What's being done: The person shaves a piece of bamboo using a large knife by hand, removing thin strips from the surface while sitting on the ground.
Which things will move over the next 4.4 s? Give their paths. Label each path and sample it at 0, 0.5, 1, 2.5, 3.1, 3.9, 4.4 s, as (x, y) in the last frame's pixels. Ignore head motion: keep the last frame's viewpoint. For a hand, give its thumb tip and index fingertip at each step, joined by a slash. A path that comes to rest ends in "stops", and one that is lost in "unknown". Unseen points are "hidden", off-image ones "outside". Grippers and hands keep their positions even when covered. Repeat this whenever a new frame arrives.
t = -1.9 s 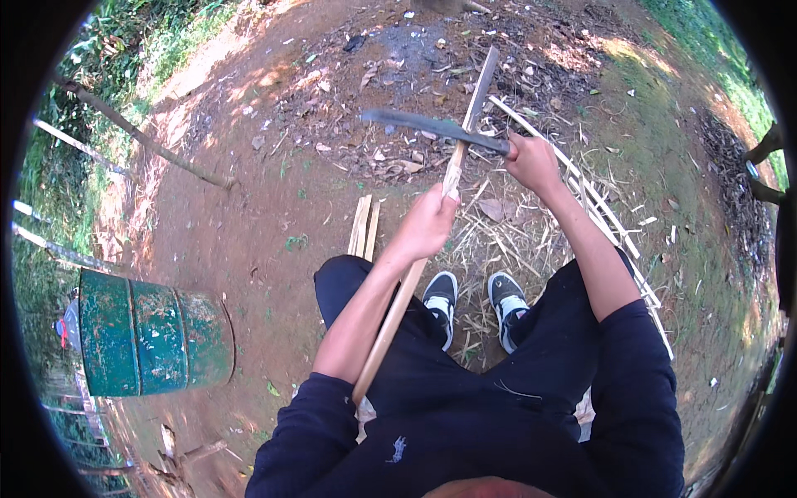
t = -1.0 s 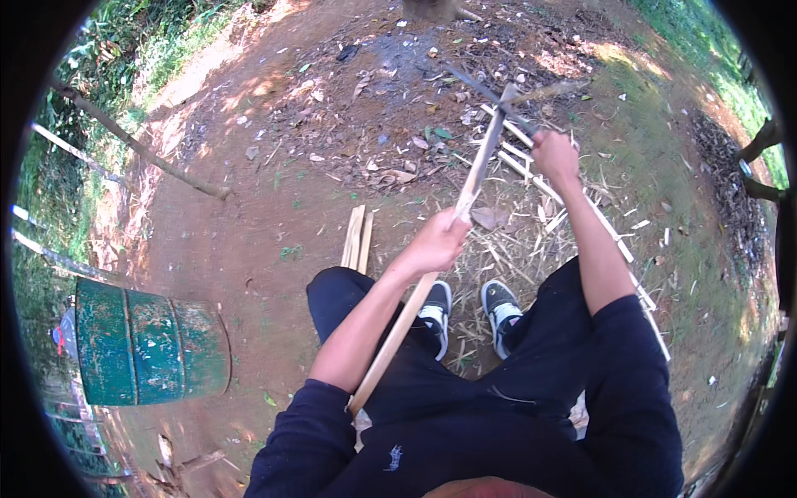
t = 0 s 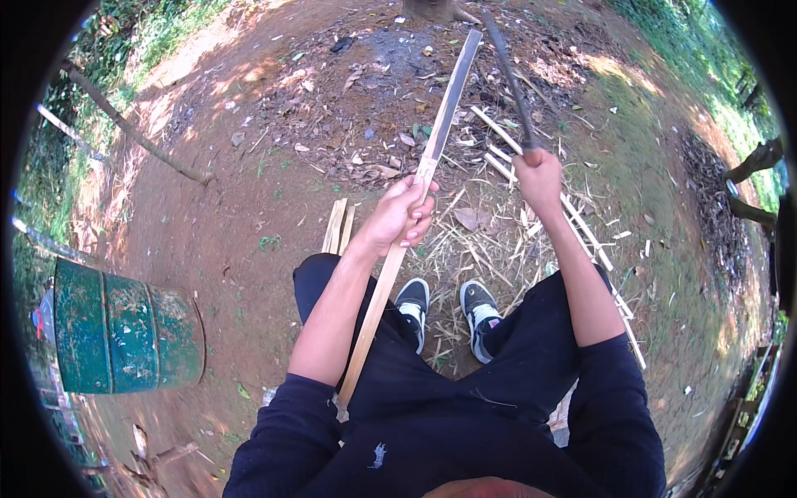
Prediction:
large knife with wooden handle: (517, 96) (405, 169) (402, 173) (412, 184) (565, 106) (414, 184) (578, 108)
left hand: (420, 178)/(435, 191) (425, 186)/(433, 202) (431, 184)/(441, 202) (432, 191)/(438, 213) (439, 196)/(442, 213) (428, 191)/(431, 212) (427, 187)/(432, 202)
right hand: (519, 159)/(524, 167) (475, 186)/(482, 184) (476, 187)/(482, 183) (482, 190)/(487, 188) (558, 136)/(557, 145) (478, 184)/(483, 181) (570, 151)/(572, 156)

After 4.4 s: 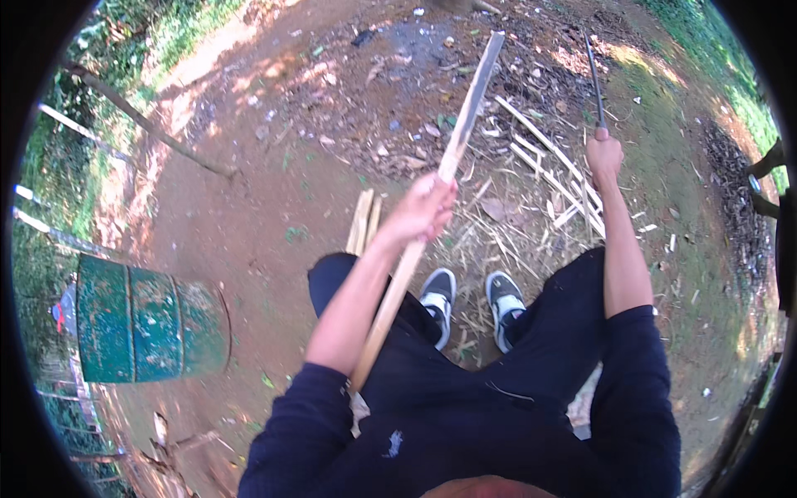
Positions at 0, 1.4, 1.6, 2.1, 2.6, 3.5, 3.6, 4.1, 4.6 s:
large knife with wooden handle: (598, 96) (452, 135) (427, 170) (453, 147) (448, 128) (448, 138) (433, 172) (447, 147) (456, 125)
left hand: (449, 178)/(454, 193) (453, 181)/(457, 199) (447, 186)/(451, 202) (457, 180)/(459, 197) (446, 179)/(447, 195) (454, 182)/(458, 200) (457, 186)/(461, 204) (456, 192)/(457, 207) (451, 189)/(452, 203)
right hand: (592, 140)/(594, 145) (516, 152)/(518, 157) (499, 159)/(502, 167) (516, 155)/(519, 159) (512, 156)/(514, 158) (516, 160)/(515, 165) (505, 168)/(508, 172) (509, 156)/(513, 160) (511, 159)/(514, 164)

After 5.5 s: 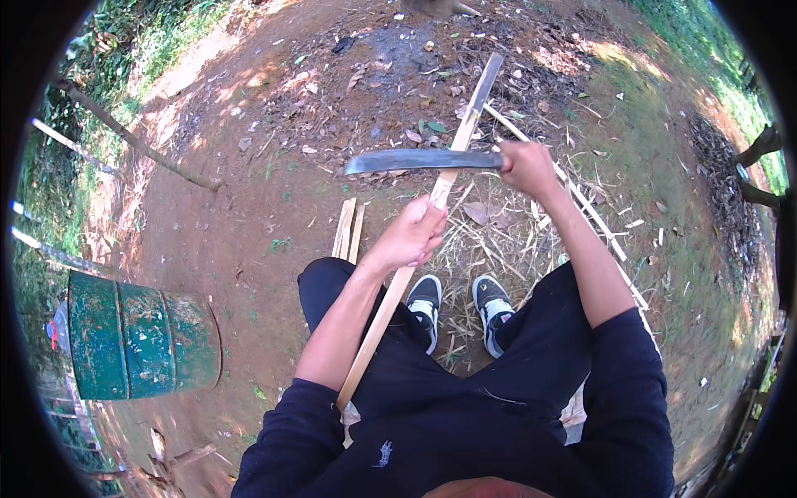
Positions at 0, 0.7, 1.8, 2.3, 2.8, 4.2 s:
long bamboo strip: (423, 235) (414, 219) (422, 230) (408, 225) (414, 232) (410, 221)
large knife with wooden handle: (442, 159) (501, 133) (422, 170) (412, 158) (436, 124) (442, 161)
left hand: (444, 203)/(443, 219) (424, 178)/(436, 194) (432, 185)/(442, 205) (419, 185)/(428, 201) (432, 184)/(440, 204) (421, 191)/(428, 204)
right hand: (504, 154)/(506, 160) (515, 171)/(522, 178) (490, 171)/(495, 176) (480, 174)/(486, 181) (492, 160)/(493, 165) (502, 160)/(506, 165)

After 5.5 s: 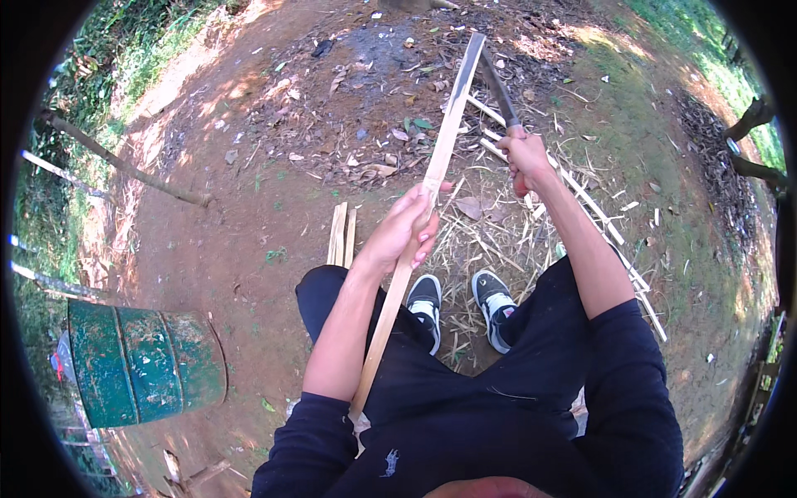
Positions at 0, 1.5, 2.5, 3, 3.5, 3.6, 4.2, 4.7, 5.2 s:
long bamboo strip: (420, 224) (413, 249) (414, 254) (415, 254) (415, 256) (413, 255) (414, 244) (425, 254) (421, 261)
large knife with wooden handle: (504, 103) (391, 185) (395, 202) (398, 194) (428, 124) (423, 128) (424, 142) (495, 78) (441, 136)
left hand: (423, 187)/(449, 201) (434, 197)/(447, 208) (439, 203)/(431, 229) (440, 200)/(438, 210) (439, 199)/(440, 205) (435, 196)/(436, 202) (439, 195)/(437, 206) (450, 213)/(449, 221) (448, 204)/(447, 218)
right hand: (498, 139)/(506, 147) (467, 183)/(472, 177) (470, 189)/(475, 186) (469, 174)/(475, 179) (486, 153)/(490, 158) (482, 157)/(486, 162) (493, 156)/(495, 159) (524, 127)/(527, 129) (498, 154)/(503, 159)

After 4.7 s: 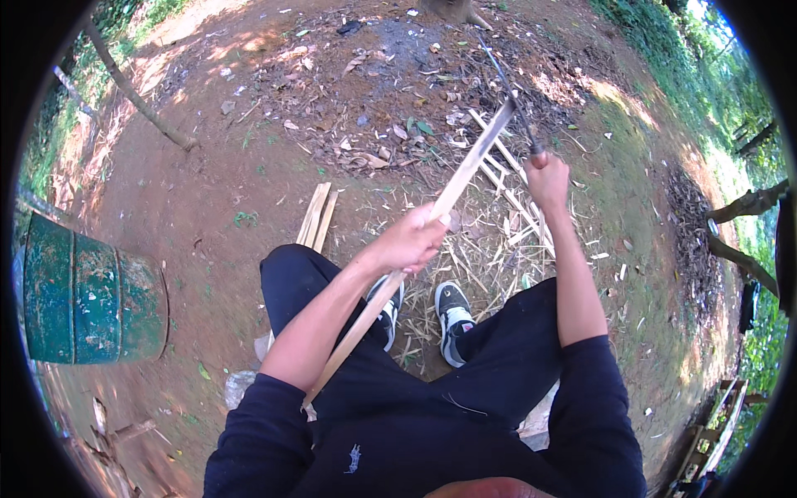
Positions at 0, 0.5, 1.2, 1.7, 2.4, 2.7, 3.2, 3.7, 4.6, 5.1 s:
long bamboo strip: (413, 251) (407, 258) (398, 242) (399, 239) (412, 244) (400, 235) (392, 236) (394, 252) (387, 244) (383, 245)
large knife with wooden handle: (517, 106) (452, 143) (426, 156) (417, 169) (436, 155) (503, 124) (517, 107) (403, 180) (423, 152) (401, 157)
left hand: (448, 218)/(444, 225) (448, 209)/(442, 222) (436, 201)/(430, 211) (436, 201)/(428, 210) (443, 213)/(434, 222) (429, 208)/(423, 219) (417, 182)/(430, 204) (430, 203)/(435, 214) (427, 189)/(422, 202) (424, 190)/(417, 204)
right hand: (530, 157)/(532, 160) (500, 176)/(504, 181) (495, 172)/(499, 176) (492, 166)/(495, 175) (500, 165)/(502, 167) (528, 166)/(528, 172) (516, 157)/(517, 166) (473, 191)/(478, 190) (478, 170)/(482, 175) (466, 182)/(465, 189)

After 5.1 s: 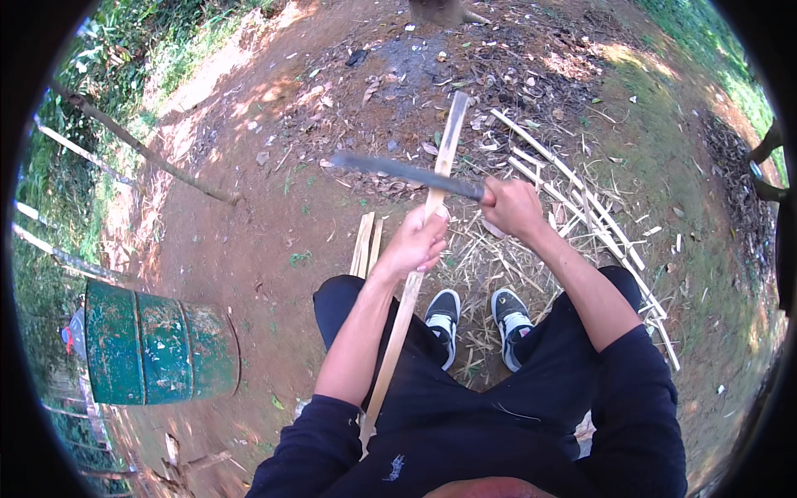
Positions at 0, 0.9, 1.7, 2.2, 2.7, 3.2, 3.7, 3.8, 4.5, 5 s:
long bamboo strip: (418, 269) (432, 275) (415, 266) (414, 270) (430, 271) (426, 276) (423, 270) (418, 273) (433, 265) (442, 265)
large knife with wooden handle: (426, 178) (486, 124) (457, 156) (441, 159) (462, 150) (444, 154) (475, 135) (460, 145) (545, 104) (480, 129)
left hand: (448, 209)/(444, 223) (464, 229)/(463, 236) (443, 215)/(441, 224) (443, 217)/(442, 224) (462, 225)/(459, 233) (458, 227)/(454, 235) (456, 224)/(453, 229) (452, 224)/(449, 230) (455, 211)/(474, 215) (449, 186)/(484, 195)
right hand: (495, 189)/(495, 196) (521, 155)/(523, 160) (510, 173)/(513, 178) (510, 180)/(511, 183) (512, 170)/(517, 176) (507, 179)/(509, 185) (525, 162)/(528, 165) (519, 170)/(523, 173) (547, 154)/(552, 164) (534, 166)/(542, 172)

